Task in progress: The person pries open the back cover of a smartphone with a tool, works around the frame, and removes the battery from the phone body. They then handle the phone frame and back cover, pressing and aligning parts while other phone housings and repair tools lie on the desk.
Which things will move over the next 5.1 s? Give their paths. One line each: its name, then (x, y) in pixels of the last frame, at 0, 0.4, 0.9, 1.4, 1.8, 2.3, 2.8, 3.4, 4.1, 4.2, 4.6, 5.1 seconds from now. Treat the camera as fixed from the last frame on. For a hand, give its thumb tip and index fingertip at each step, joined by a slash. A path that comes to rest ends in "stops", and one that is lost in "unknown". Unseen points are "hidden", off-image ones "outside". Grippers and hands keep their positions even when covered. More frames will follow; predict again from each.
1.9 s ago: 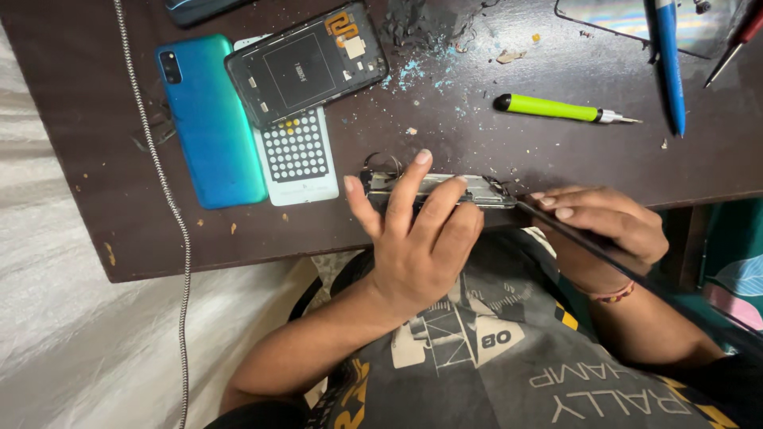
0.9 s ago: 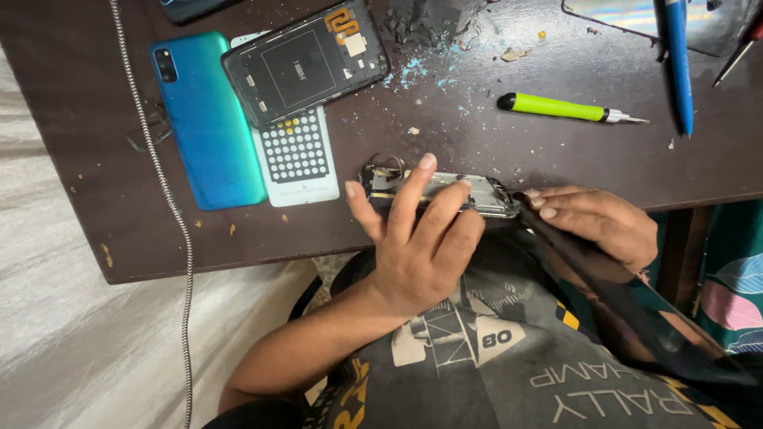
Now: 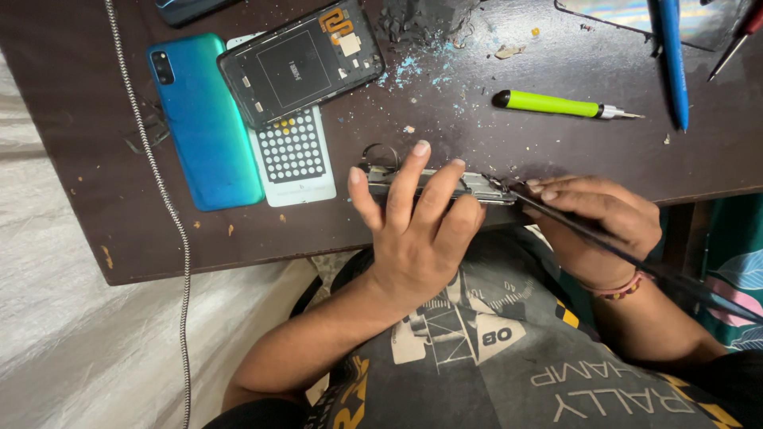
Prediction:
black opened smartphone body: (436, 187) (434, 186) (433, 184) (429, 184) (430, 184) (441, 178) (449, 171) (450, 173) (456, 170) (456, 172) (461, 201) (420, 181)
grey phone back cover: (632, 256) (612, 278) (598, 269) (584, 268) (586, 265) (602, 264) (608, 223) (608, 265) (649, 155) (653, 144) (578, 105) (542, 91)
left hand: (478, 198)/(467, 202) (470, 198)/(463, 207) (468, 196)/(460, 205) (463, 198)/(457, 206) (463, 199)/(457, 207) (470, 195)/(468, 196) (476, 184)/(475, 183) (477, 186)/(478, 181) (471, 170)/(381, 114) (474, 167)/(393, 109) (490, 204)/(471, 138) (391, 142)/(367, 101)
right hand: (528, 202)/(549, 199) (529, 206)/(538, 198) (520, 211)/(530, 195) (515, 212)/(521, 195) (520, 219)/(523, 193) (533, 222)/(536, 189) (551, 189)/(572, 188) (542, 211)/(555, 189) (552, 168)/(569, 159) (558, 176)/(577, 160) (529, 191)/(526, 174) (563, 147)/(586, 110)

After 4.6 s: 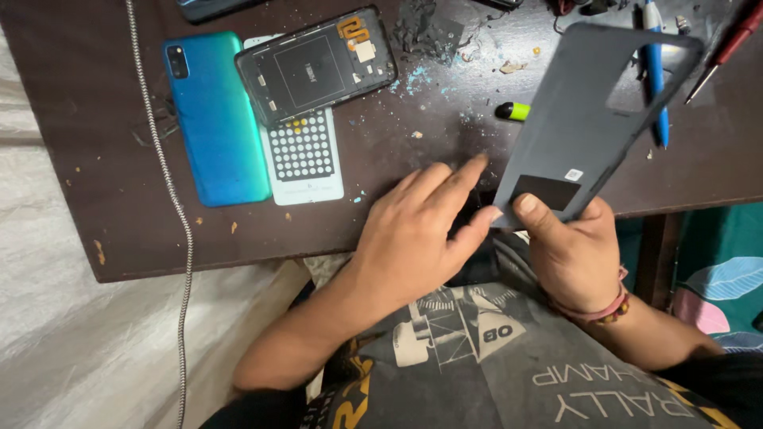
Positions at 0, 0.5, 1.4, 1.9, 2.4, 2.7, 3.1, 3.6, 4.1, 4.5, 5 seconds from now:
black opened smartphone body: (467, 214) (428, 193) (443, 180) (441, 211) (430, 225) (423, 229) (414, 240) (431, 241) (434, 233) (442, 231) (433, 207)
grey phone back cover: (587, 125) (551, 112) (483, 126) stops
left hand: (495, 218)/(478, 153) (401, 154)/(379, 113) (446, 257)/(389, 105) (465, 269)/(463, 159) (459, 274)/(459, 166) (448, 276)/(450, 167) (439, 296)/(444, 180) (440, 291)/(447, 180) (445, 304)/(453, 194) (448, 302)/(446, 190) (456, 284)/(443, 166)
right hand: (528, 208)/(525, 190) (560, 166)/(582, 132) (528, 172)/(512, 147) (478, 230)/(490, 160) (452, 233)/(485, 176) (447, 233)/(486, 177) (443, 249)/(477, 191) (443, 272)/(468, 193) (449, 281)/(466, 193) (451, 297)/(464, 193) (441, 279)/(464, 179)

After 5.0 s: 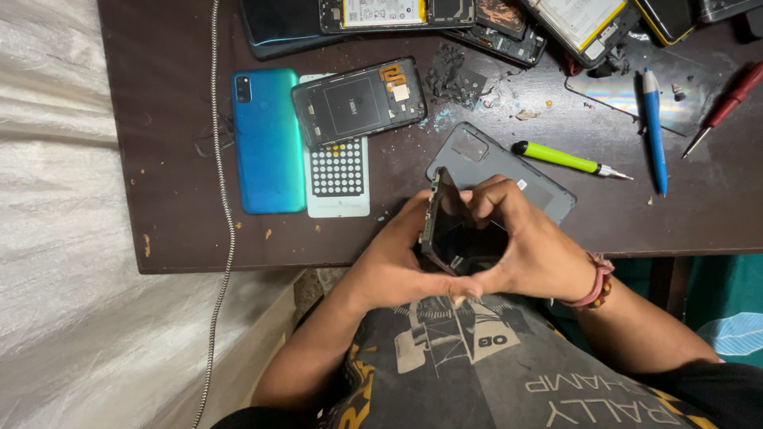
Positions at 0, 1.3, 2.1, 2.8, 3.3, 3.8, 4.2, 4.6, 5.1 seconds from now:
black opened smartphone body: (455, 232) (433, 236) (465, 280) (415, 207) (423, 191) (412, 215) (412, 205) (435, 197) (441, 192)
grey phone back cover: (501, 175) (501, 175) (501, 175) (501, 175) (501, 175) (501, 175) (486, 192) (557, 149) (557, 149)
left hand: (472, 297)/(465, 200) (463, 308)/(455, 215) (455, 286)/(479, 229) (440, 215)/(439, 190) (417, 211)/(347, 154) (379, 232)/(336, 207) (368, 229)/(358, 208) (393, 218)/(391, 200) (400, 209)/(398, 194)
right hand: (458, 294)/(482, 212) (485, 218)/(491, 214) (488, 255)/(508, 217) (489, 199)/(516, 183) (493, 192)/(518, 184) (481, 223)/(509, 220) (468, 220)/(486, 198) (513, 188)/(530, 179) (508, 190)/(531, 196)

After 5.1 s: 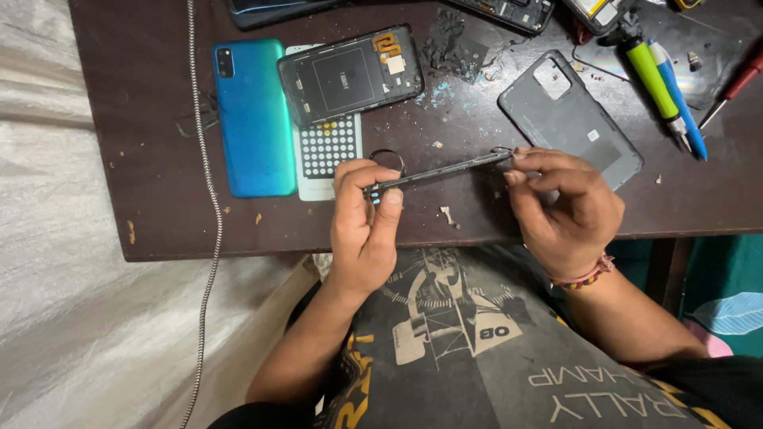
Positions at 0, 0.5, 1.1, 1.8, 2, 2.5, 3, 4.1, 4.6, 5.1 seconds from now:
left hand: (395, 192)/(393, 176) (396, 195)/(394, 178) (413, 191)/(426, 174) (452, 200)/(467, 189) (454, 203)/(467, 189) (457, 204)/(462, 188) (464, 206)/(463, 189) (473, 216)/(480, 190) (472, 217)/(480, 191) (473, 220)/(481, 199)
right hand: (514, 172)/(539, 178) (508, 167)/(534, 186) (502, 176)/(536, 183) (499, 183)/(537, 186) (500, 186)/(537, 184) (501, 189)/(536, 184) (503, 187)/(538, 189) (506, 185)/(531, 185) (506, 191)/(533, 198) (511, 202)/(536, 195)

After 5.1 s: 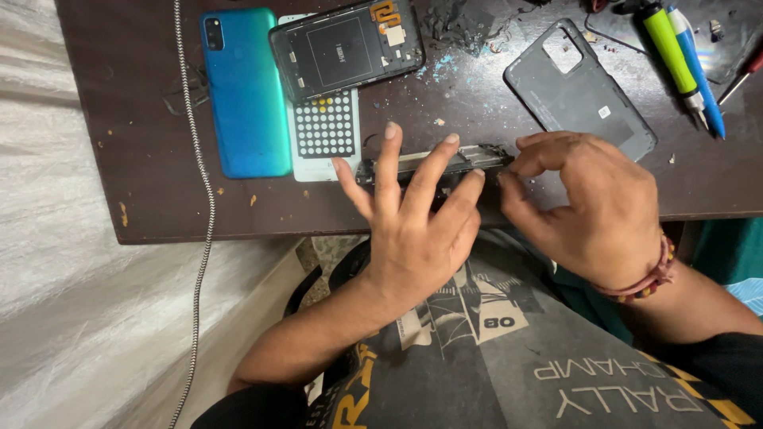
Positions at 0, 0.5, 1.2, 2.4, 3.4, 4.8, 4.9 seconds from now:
black opened smartphone body: (436, 164) (440, 116) (458, 133) (467, 137) (464, 126) (460, 131) (460, 131)
grey phone back cover: (579, 93) (579, 93) (581, 91) (594, 79) stops
left hand: (467, 199)/(475, 176) (460, 180)/(462, 154) (469, 178)/(485, 142) (464, 173)/(489, 135) (471, 144)/(493, 104) (467, 152)/(491, 113) (469, 154)/(490, 113)
right hand: (506, 178)/(532, 169) (496, 166)/(512, 135) (502, 165)/(499, 119) (506, 156)/(503, 121) (540, 133)/(552, 141) (527, 142)/(538, 139) (522, 139)/(540, 133)

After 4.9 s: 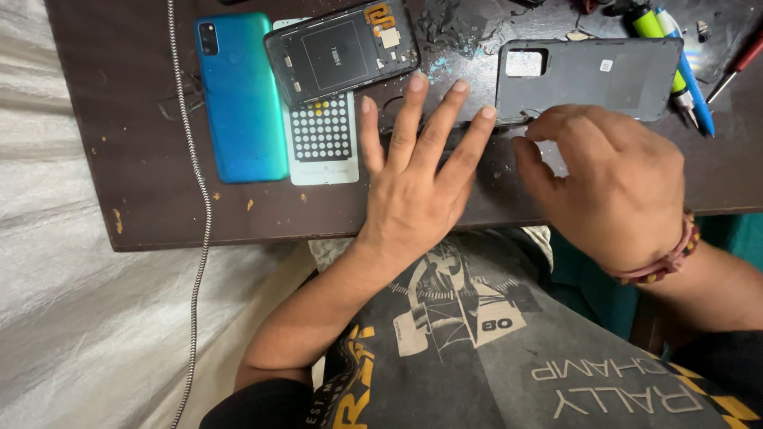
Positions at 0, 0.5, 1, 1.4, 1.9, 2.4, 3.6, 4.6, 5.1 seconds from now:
left hand: (467, 154)/(489, 114) (481, 159)/(489, 132) (486, 162)/(492, 138) (492, 164)/(495, 136) (491, 159)/(494, 133) (490, 166)/(492, 138) (487, 161)/(490, 135) (502, 166)/(504, 135) (498, 164)/(504, 140)
right hand: (521, 139)/(539, 133) (527, 142)/(544, 131) (526, 142)/(548, 131) (528, 144)/(550, 129) (534, 139)/(552, 128) (607, 137)/(618, 66) (532, 152)/(564, 150) (532, 153)/(563, 136) (541, 146)/(564, 141)

